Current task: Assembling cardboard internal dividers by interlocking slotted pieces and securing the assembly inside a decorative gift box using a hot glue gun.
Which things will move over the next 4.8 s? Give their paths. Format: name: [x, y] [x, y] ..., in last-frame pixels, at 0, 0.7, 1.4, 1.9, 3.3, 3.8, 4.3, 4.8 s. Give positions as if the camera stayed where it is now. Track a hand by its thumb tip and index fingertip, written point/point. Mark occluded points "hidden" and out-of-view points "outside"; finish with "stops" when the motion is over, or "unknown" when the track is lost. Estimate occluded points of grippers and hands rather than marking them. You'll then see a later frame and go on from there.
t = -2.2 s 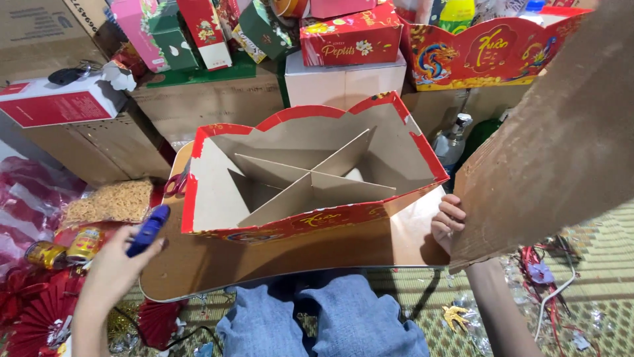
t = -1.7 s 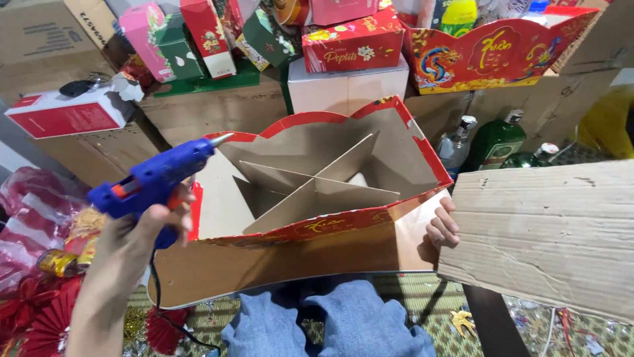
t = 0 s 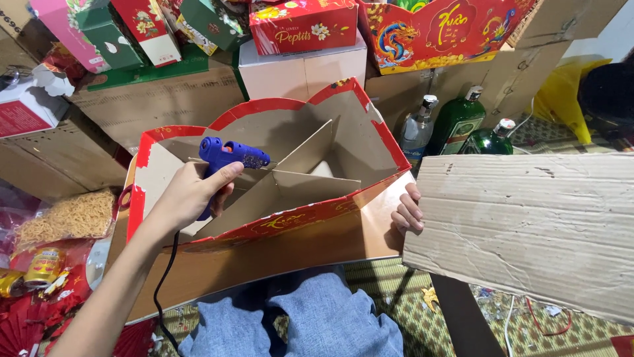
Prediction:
blue hot glue gun: [226, 158] [222, 161] [216, 164] [216, 166] [232, 160] [221, 157] [215, 158] [180, 139]
left hand: [241, 165]/[229, 195] [233, 171]/[223, 202] [228, 176]/[214, 208] [228, 177]/[212, 210] [243, 171]/[227, 204] [232, 169]/[217, 202] [227, 171]/[212, 204] [196, 152]/[189, 176]
right hand: [419, 191]/[426, 194] [421, 189]/[428, 192] [421, 193]/[429, 195] [420, 189]/[428, 191] [419, 188]/[427, 191] [419, 188]/[427, 190] [420, 188]/[427, 190] [459, 215]/[419, 195]

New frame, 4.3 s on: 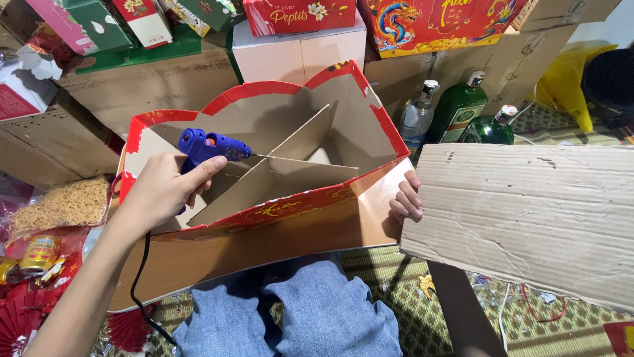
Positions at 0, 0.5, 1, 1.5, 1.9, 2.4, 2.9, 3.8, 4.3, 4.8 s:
blue hot glue gun: [206, 148] [169, 127] [137, 132] [140, 135] [143, 137] [125, 131] [140, 136] [142, 136] [135, 159] [129, 199]
corrugated cardboard sheet: [527, 218] [525, 219] [519, 217] [517, 218] [516, 217] [516, 216] [515, 217] [514, 217] [511, 217] [506, 218]
left hand: [220, 161]/[204, 196] [186, 142]/[180, 166] [153, 142]/[137, 183] [157, 143]/[125, 190] [161, 147]/[135, 192] [143, 143]/[136, 180] [157, 146]/[133, 190] [160, 148]/[135, 191] [149, 175]/[128, 212] [139, 216]/[111, 258]
right hand: [419, 179]/[426, 181] [458, 207]/[418, 186] stops

